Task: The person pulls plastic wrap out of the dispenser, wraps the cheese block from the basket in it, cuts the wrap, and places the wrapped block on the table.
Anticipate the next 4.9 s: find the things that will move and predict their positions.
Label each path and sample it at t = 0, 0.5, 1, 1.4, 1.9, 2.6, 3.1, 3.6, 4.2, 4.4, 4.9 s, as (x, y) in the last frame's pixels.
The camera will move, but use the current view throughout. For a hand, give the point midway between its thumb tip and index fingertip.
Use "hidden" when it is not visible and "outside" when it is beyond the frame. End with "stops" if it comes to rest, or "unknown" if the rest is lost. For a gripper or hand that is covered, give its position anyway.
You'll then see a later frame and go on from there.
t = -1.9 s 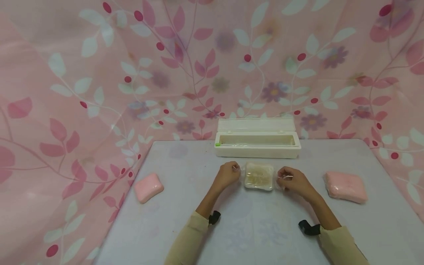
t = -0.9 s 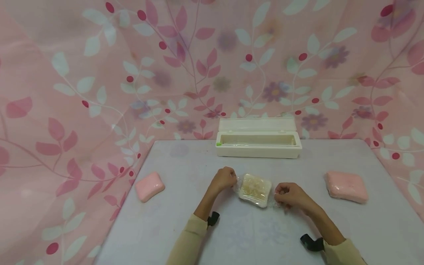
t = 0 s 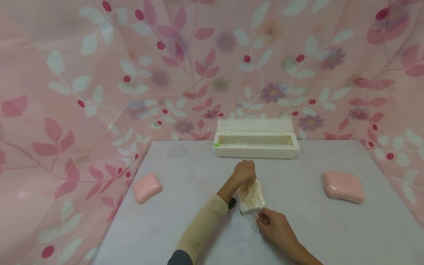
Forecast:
left hand: (249, 176) (258, 180) (251, 215) (248, 225) (250, 220) (250, 206) (250, 202) (250, 199) (246, 196) (249, 196) (264, 206)
right hand: (257, 222) (255, 225) (261, 225) (258, 223) (255, 220) (255, 208) (255, 205) (259, 206) (260, 205) (265, 203) (276, 197)

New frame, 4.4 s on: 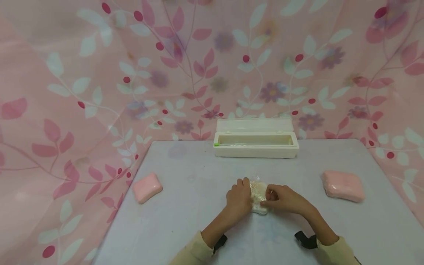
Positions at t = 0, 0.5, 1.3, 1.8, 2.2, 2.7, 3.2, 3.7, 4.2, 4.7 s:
left hand: (249, 196) (264, 205) (246, 200) (258, 204) (252, 200) (251, 205) (250, 211) (251, 210) (254, 196) (254, 198)
right hand: (264, 203) (275, 196) (281, 198) (281, 198) (278, 201) (264, 210) (256, 216) (255, 209) (260, 199) (258, 202)

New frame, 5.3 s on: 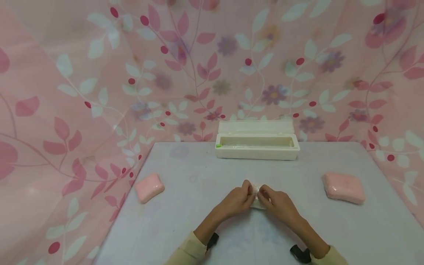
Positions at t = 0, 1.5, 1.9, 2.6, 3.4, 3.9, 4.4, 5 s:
white block in plastic wrap: (257, 197) (255, 197) (258, 203) (257, 209) (301, 174) (334, 157) (333, 162) (336, 162)
left hand: (253, 195) (248, 198) (248, 187) (250, 212) (248, 201) (246, 203) (243, 202) (227, 157)
right hand: (257, 198) (259, 199) (264, 191) (260, 215) (304, 182) (333, 162) (331, 164) (293, 150)

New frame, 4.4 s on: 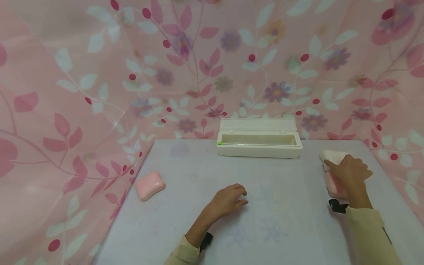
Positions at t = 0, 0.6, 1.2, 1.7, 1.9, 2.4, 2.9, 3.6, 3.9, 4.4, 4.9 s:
left hand: (245, 200) (229, 155) (230, 144) (230, 142) (230, 141) (229, 137) (229, 136) (227, 132) (227, 128) (227, 124) (229, 123)
right hand: (334, 163) (296, 149) (277, 143) (277, 144) (278, 143) (274, 140) (272, 143) (275, 136) (277, 131) (277, 134) (286, 133)

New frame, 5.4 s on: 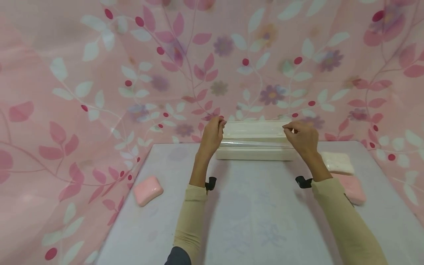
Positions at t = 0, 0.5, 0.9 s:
left hand: (224, 122) (218, 117) (214, 111)
right hand: (286, 127) (285, 119) (288, 111)

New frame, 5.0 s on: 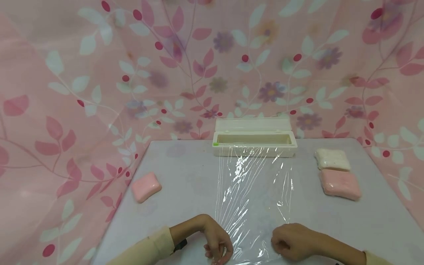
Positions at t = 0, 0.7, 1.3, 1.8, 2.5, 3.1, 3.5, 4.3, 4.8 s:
small pink block: (146, 187) (146, 187) (146, 187) (146, 187) (151, 185) (159, 182) (200, 168) (256, 183) (257, 186)
left hand: outside (229, 215) (225, 218) (206, 195) (152, 187) (156, 180) (196, 173) (256, 188) (257, 192)
right hand: (282, 254) (276, 218) (278, 220) stops

